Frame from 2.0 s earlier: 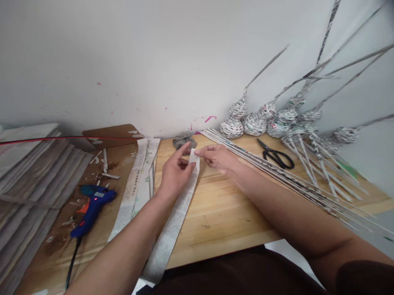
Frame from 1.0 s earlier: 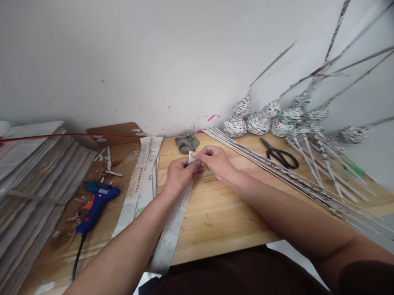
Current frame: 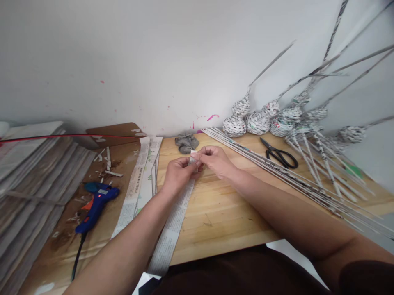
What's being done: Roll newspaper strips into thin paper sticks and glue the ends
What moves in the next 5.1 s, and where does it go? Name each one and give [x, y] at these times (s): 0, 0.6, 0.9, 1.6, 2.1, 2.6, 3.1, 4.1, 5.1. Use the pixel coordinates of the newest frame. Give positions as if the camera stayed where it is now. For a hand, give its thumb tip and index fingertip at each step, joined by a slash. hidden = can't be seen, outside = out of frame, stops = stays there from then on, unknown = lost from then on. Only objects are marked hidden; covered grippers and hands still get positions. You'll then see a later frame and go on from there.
newspaper strip for a thin paper stick: [177, 213] [179, 213] [179, 212] [180, 212] [181, 212] [182, 212] [183, 211] [184, 210] [186, 207]
left hand: [203, 161]/[200, 164] [206, 163]/[204, 167] [205, 163]/[204, 165] [206, 164]/[206, 168] [208, 166]/[207, 171] [209, 166]/[209, 171] [211, 168]/[212, 173] [213, 168]/[213, 175] [213, 168]/[214, 175]

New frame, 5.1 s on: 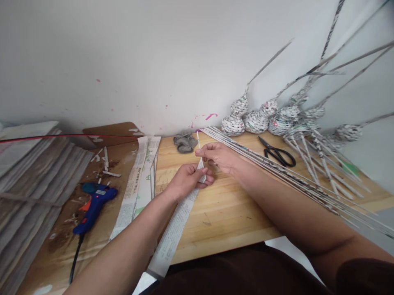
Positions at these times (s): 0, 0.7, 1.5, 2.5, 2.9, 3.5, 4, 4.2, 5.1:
newspaper strip for a thin paper stick: [185, 206] [186, 203] [187, 199] [186, 202] [186, 201] [185, 199] [183, 194] [183, 195] [187, 198]
left hand: [212, 168]/[213, 175] [211, 167]/[212, 174] [211, 166]/[211, 175] [210, 167]/[211, 175] [209, 167]/[211, 175] [209, 166]/[210, 173] [204, 161]/[205, 168] [205, 162]/[206, 169] [209, 166]/[211, 174]
right hand: [195, 152]/[201, 156] [195, 151]/[203, 157] [195, 152]/[200, 157] [195, 151]/[200, 157] [195, 152]/[196, 157] [196, 139]/[195, 145] [182, 142]/[185, 140] [191, 138]/[191, 144] [195, 147]/[191, 156]

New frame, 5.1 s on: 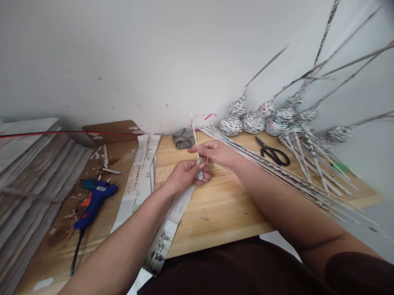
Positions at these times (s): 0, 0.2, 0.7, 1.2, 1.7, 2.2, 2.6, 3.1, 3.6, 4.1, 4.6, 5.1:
newspaper strip for a thin paper stick: [186, 194] [186, 193] [187, 193] [187, 194] [188, 192] [202, 187] [201, 211] [178, 213] [172, 207] [175, 207] [192, 226] [195, 237]
left hand: [208, 164]/[209, 171] [209, 164]/[210, 171] [209, 166]/[211, 171] [211, 166]/[212, 174] [210, 165]/[211, 172] [213, 173]/[216, 179] [213, 192]/[215, 196] [186, 195]/[195, 195] [175, 187]/[185, 183] [178, 187]/[187, 185] [201, 210]/[207, 210] [206, 225]/[210, 220]
right hand: [194, 145]/[191, 154] [194, 147]/[193, 153] [196, 148]/[201, 152] [197, 148]/[198, 153] [197, 146]/[203, 151] [202, 149]/[197, 155] [193, 166]/[190, 169] [193, 169]/[189, 171] [182, 202]/[182, 200] [189, 201]/[187, 203] [182, 194]/[176, 190] [175, 203]/[183, 196]

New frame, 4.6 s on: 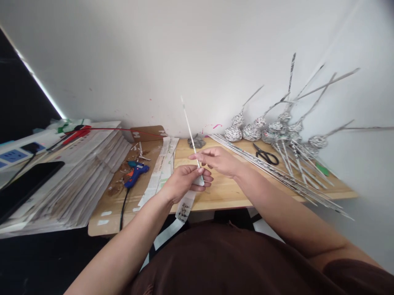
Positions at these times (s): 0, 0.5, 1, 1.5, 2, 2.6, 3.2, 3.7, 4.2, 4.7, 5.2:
newspaper strip for a thin paper stick: [200, 177] [201, 183] [200, 185] [199, 185] [200, 180] [198, 176] [184, 167] [185, 167] [184, 163] [184, 161] [186, 165]
left hand: [206, 168]/[209, 173] [208, 176]/[210, 180] [205, 179]/[209, 183] [205, 180]/[209, 184] [206, 181]/[210, 186] [205, 179]/[208, 184] [188, 164]/[194, 164] [188, 164]/[194, 163] [191, 162]/[197, 161] [188, 158]/[195, 156] [193, 165]/[199, 164]
right hand: [197, 154]/[193, 159] [193, 158]/[196, 162] [193, 159]/[198, 162] [193, 161]/[196, 165] [194, 159]/[197, 163] [193, 151]/[195, 157] [190, 173]/[195, 178] [194, 172]/[196, 173] [192, 170]/[192, 173] [199, 169]/[195, 166] [198, 175]/[198, 178]

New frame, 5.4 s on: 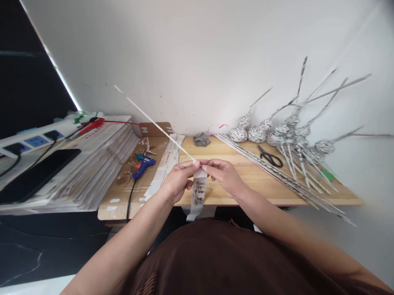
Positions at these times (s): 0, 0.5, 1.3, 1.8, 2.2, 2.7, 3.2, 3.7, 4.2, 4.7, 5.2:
newspaper strip for a thin paper stick: [193, 161] [191, 163] [191, 166] [192, 170] [193, 171] [192, 170] [193, 169] [192, 166] [191, 165] stops
left hand: [201, 162]/[206, 161] [201, 166]/[204, 165] [199, 169]/[197, 170] [200, 174]/[197, 176] [200, 173]/[198, 177] [201, 176]/[199, 177] [201, 173]/[199, 175] [200, 171]/[198, 173] [198, 168]/[197, 172] [200, 167]/[197, 173] [201, 166]/[197, 170]
right hand: [203, 168]/[202, 170] [200, 172]/[201, 176] [196, 178]/[199, 179] [199, 186]/[205, 189] [201, 177]/[201, 180] [203, 178]/[202, 179] [203, 176]/[199, 173] [203, 176]/[197, 172] [205, 179]/[194, 171] [204, 178]/[196, 173] [201, 173]/[204, 175]

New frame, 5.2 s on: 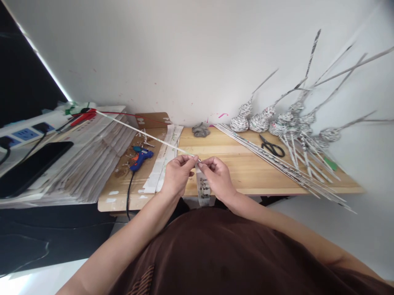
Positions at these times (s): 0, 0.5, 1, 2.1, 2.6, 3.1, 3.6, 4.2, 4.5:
newspaper strip for a thin paper stick: [188, 154] [190, 157] [190, 156] [207, 156] [204, 156] [204, 156] [202, 157] [200, 158] [193, 158]
left hand: [200, 156]/[195, 161] [200, 158]/[194, 163] [200, 159]/[196, 164] [205, 170]/[205, 174] [210, 173]/[205, 175] [211, 179]/[206, 177] [210, 178]/[208, 177] [211, 178]/[209, 177] [205, 169]/[203, 171]

